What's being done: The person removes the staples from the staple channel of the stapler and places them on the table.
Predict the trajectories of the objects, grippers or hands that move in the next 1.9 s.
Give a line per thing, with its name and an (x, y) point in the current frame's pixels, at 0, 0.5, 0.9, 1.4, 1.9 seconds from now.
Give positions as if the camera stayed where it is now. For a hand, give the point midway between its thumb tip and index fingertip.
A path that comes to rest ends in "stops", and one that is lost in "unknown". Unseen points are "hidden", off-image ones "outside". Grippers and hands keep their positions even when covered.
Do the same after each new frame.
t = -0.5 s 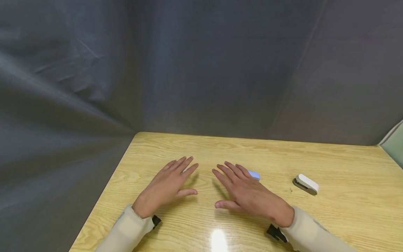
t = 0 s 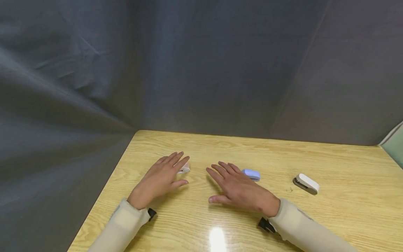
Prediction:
left hand: (192, 170) (180, 165) (177, 166) (178, 171) (179, 172)
right hand: (213, 184) (207, 175) (199, 170) (189, 167) (186, 168)

